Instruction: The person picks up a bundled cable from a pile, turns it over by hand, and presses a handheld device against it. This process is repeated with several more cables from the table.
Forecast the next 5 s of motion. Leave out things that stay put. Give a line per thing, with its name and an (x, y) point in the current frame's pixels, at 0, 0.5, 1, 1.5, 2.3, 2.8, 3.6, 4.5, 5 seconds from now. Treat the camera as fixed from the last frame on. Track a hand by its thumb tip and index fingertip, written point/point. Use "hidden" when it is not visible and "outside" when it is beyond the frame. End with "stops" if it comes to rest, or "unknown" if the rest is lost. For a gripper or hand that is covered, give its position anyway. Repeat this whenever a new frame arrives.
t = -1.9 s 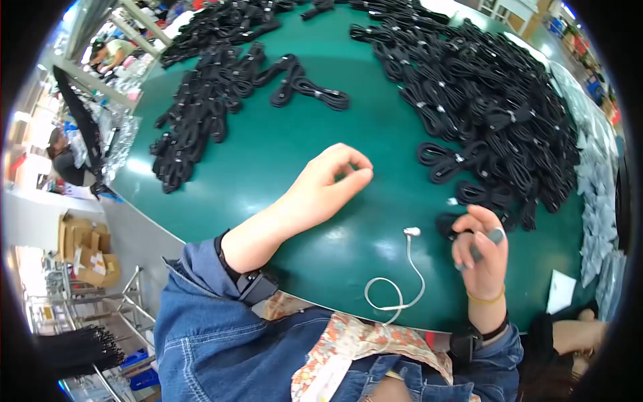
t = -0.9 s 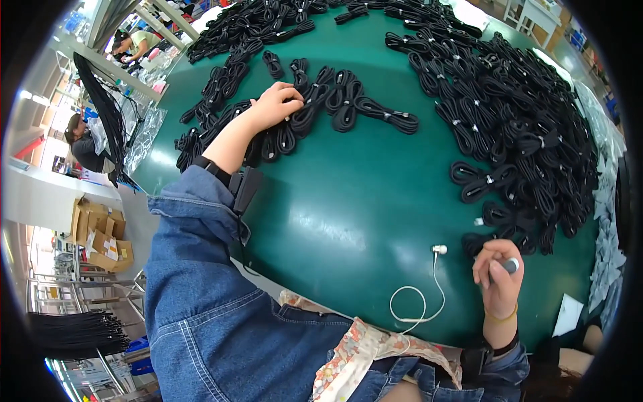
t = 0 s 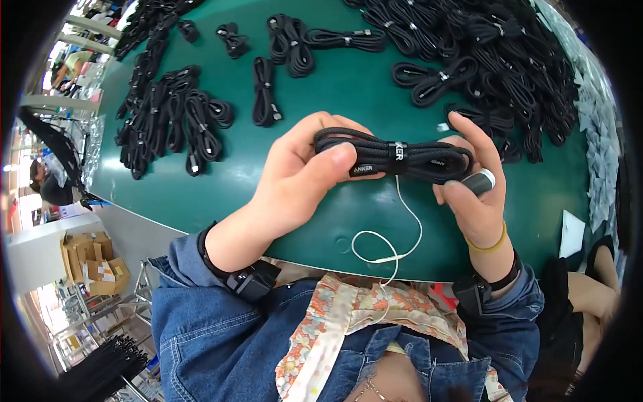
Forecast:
gray handheld device: (472, 185) (479, 182) (473, 177) (471, 173) (473, 175) (470, 178) (490, 175) (474, 183) (468, 183)
bundled black cable: (394, 157) (399, 152) (394, 148) (398, 152) (398, 174) (396, 165) hidden hidden hidden
bundled black cable: (263, 91) (263, 91) (263, 91) (263, 91) (263, 91) (263, 91) (267, 86) (403, 169) (400, 166)
left hand: (338, 138)/(357, 141) (313, 117)/(365, 140) (325, 112)/(374, 131) (339, 121)/(368, 120) (339, 119)/(360, 171) (335, 115)/(376, 167) (284, 113)/(266, 88) (374, 189)/(383, 136) (374, 178)/(384, 137)
right hand: (447, 179)/(451, 123) (453, 176)/(451, 126) (448, 170)/(446, 130) (452, 162)/(442, 149) (463, 147)/(438, 172) (461, 166)/(441, 170) (519, 147)/(488, 109) (464, 178)/(443, 153) (469, 160)/(438, 162)

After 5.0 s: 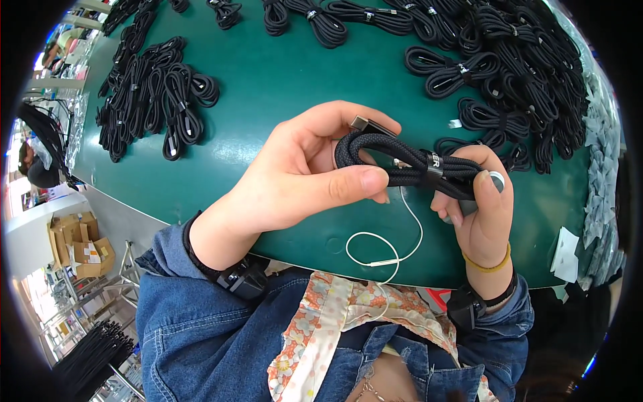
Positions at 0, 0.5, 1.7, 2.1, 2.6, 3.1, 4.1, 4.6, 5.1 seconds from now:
gray handheld device: (483, 191) (484, 193) (502, 191) (492, 192) (486, 194) (464, 188) (482, 189) (486, 192) (487, 184)
bundled black cable: (412, 165) (404, 156) (432, 186) hidden hidden hidden hidden hidden hidden
bundled black cable: (316, 20) (316, 20) (316, 20) (313, 16) (304, 52) (401, 161) (411, 138) (409, 138) (419, 150)
left hand: (383, 180)/(395, 128) (362, 137)/(376, 107) (335, 71)/(333, 23) (336, 81)/(330, 39) (323, 75)/(299, 61) (366, 152)/(362, 111) (382, 157)/(380, 97) (378, 148)/(377, 101) (364, 112)/(385, 118)
right hand: (490, 167)/(451, 161) (467, 182)/(447, 156) (496, 190)/(482, 144) (510, 167)/(492, 114) (498, 175)/(476, 143) (430, 184)/(440, 127) (455, 187)/(447, 135) (464, 186)/(456, 132) (487, 164)/(448, 158)

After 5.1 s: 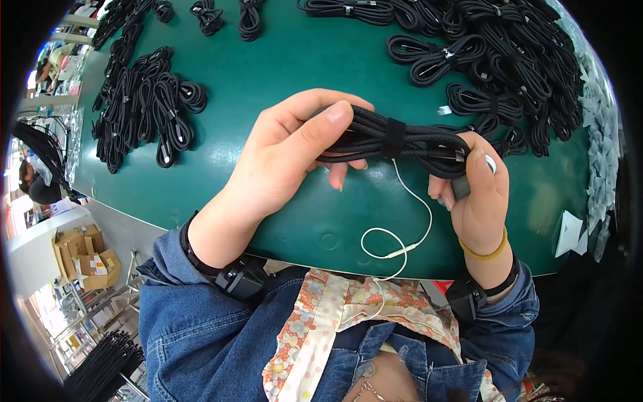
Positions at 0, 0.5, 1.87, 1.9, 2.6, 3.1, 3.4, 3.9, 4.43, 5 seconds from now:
gray handheld device: (480, 171) (468, 173) (477, 159) (477, 158) (475, 159) (468, 160) (468, 162) (465, 169) (462, 164) (467, 156)
bundled black cable: (394, 139) (382, 151) hidden hidden hidden hidden hidden hidden hidden hidden
bundled black cable: (250, 17) (250, 17) (350, 82) (359, 85) (411, 136) (412, 143) (410, 145) (411, 154) (401, 149) (402, 145)
left hand: (343, 106)/(369, 110) (331, 95)/(356, 106) (269, 96)/(265, 77) (273, 100)/(270, 81) (314, 164)/(307, 129) (328, 171)/(329, 144) (329, 173)/(326, 146) (326, 183)/(327, 153) (329, 174)/(329, 148) (351, 159)/(353, 139)
right hand: (479, 150)/(438, 146) (445, 162)/(420, 140) (465, 136)/(443, 117) (465, 137)/(442, 118) (470, 133)/(441, 105) (463, 142)/(427, 118) (454, 150)/(423, 119) (448, 163)/(422, 127) (444, 159)/(418, 125) (452, 142)/(426, 121)

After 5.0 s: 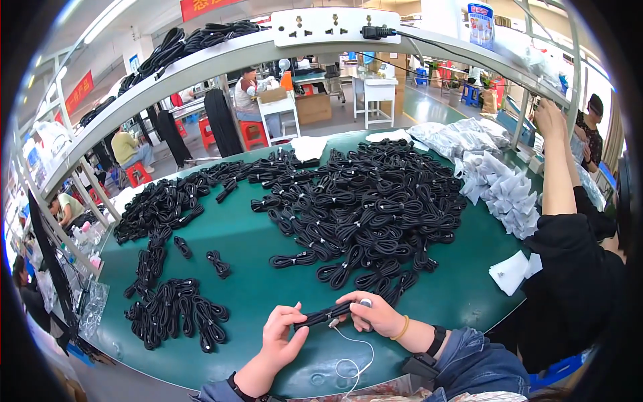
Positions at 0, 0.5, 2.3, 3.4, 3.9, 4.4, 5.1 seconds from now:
left hand: (308, 329)/(305, 320) (300, 331)/(296, 322) (300, 336)/(298, 324) (300, 334)/(298, 323) (312, 331)/(298, 300) (310, 335)/(297, 308) (307, 326)/(300, 303)
right hand: (352, 305)/(340, 303) (345, 308)/(334, 304) (346, 314)/(334, 309) (346, 315)/(335, 309) (355, 319)/(349, 294) (358, 330)/(352, 292) (355, 323)/(355, 289)

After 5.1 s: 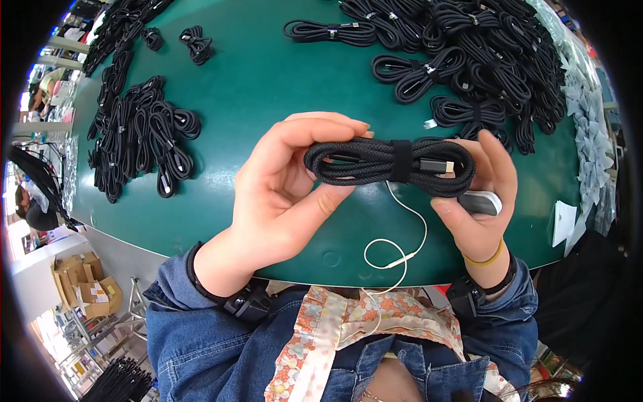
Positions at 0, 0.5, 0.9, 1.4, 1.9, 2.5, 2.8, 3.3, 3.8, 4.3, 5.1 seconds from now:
gray handheld device: (478, 203) (526, 133) (523, 140) (511, 171) (519, 170) (514, 176) (507, 188) (480, 218) (485, 255) (476, 241) hidden
bundled black cable: (390, 164) (407, 110) (416, 74) stops
bundled black cable: hidden hidden hidden hidden hidden (140, 120) (83, 102) (390, 150) (387, 199) (392, 193) (390, 181)
handful of bundled black cables: (116, 74) (116, 74) (116, 74) (117, 73) (106, 76) (151, 141) stops
left hand: (347, 184)/(347, 128) (325, 138)/(310, 81) (107, 122)/(92, 118) (126, 78)/(104, 78) (116, 87)/(94, 72) (151, 127)/(143, 107) (98, 116)/(82, 106) (324, 182)/(340, 121) (332, 268)/(343, 173) (355, 252)/(341, 186) (370, 239)/(364, 154)
right hand: (440, 204)/(473, 138) (511, 104)/(541, 85) (511, 113)/(530, 88) (508, 139)/(511, 120) (511, 135)/(512, 114) (505, 139)/(505, 121) (496, 149)/(500, 134) (427, 205)/(478, 137) (433, 231)/(493, 181) (434, 223)/(495, 167) (504, 178)/(445, 195)

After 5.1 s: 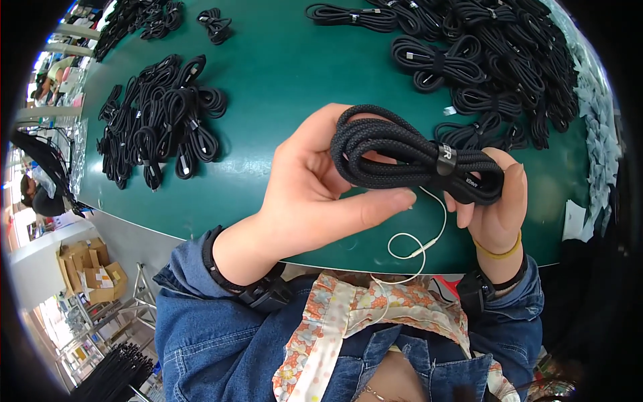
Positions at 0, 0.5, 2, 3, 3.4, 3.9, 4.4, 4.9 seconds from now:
gray handheld device: hidden hidden (471, 159) (469, 174) (468, 175) (468, 175) (466, 175) hidden
bundled black cable: hidden hidden (260, 65) (402, 147) (400, 151) (399, 152) (395, 154) (400, 152)
left hand: (399, 212)/(395, 125) (401, 211)/(393, 130) (229, 72)/(212, 56) (366, 171)/(348, 105) (369, 164)/(348, 91) (371, 166)/(348, 89) (372, 178)/(348, 84) (381, 173)/(362, 90)
right hand: (525, 161)/(467, 176) (516, 154)/(458, 181) (458, 134)/(439, 106) (444, 183)/(421, 147) (444, 186)/(418, 150) stops

